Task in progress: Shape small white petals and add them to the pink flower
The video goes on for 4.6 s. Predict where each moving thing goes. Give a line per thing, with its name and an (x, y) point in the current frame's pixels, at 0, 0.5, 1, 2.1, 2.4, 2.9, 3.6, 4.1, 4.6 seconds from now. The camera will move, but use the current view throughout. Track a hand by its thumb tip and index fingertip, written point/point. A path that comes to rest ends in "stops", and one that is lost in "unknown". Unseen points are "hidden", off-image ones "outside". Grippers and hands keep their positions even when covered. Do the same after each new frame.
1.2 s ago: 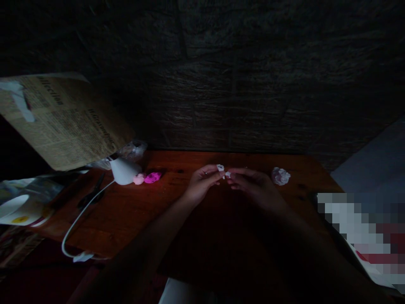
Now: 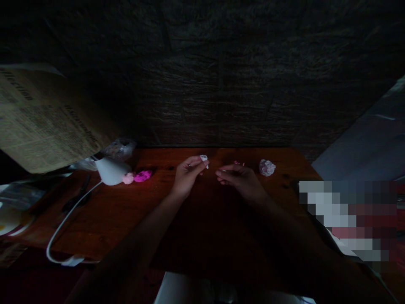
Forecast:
white clay petal piece: (215, 172) (217, 174) (219, 177) (221, 180) (217, 176) hidden hidden (211, 177) (214, 173)
right hand: (216, 172)/(216, 169) (221, 170)/(221, 167) (217, 172)/(217, 170) (217, 173)/(214, 167) (214, 172)/(209, 175) (210, 179)/(210, 182) (207, 181)/(207, 186) (210, 177)/(206, 175) (211, 176)/(210, 179)

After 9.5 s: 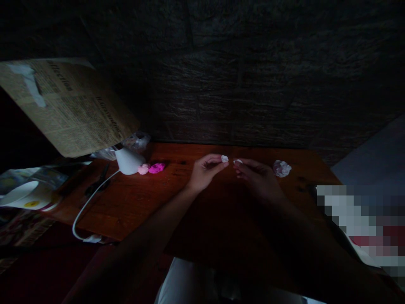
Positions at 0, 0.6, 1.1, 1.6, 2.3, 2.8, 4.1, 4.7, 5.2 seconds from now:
left hand: (229, 164)/(225, 160) (229, 164)/(224, 159) (229, 165)/(226, 160) (229, 165)/(226, 160) (229, 164)/(225, 160) (231, 168)/(228, 162) (234, 172)/(231, 166) stops
right hand: (235, 163)/(233, 162) (232, 166)/(230, 165) (238, 162)/(238, 156) (236, 164)/(237, 159) (236, 164)/(237, 158) (235, 164)/(236, 159) (234, 163)/(232, 164) (236, 162)/(239, 159) (237, 162)/(239, 156)

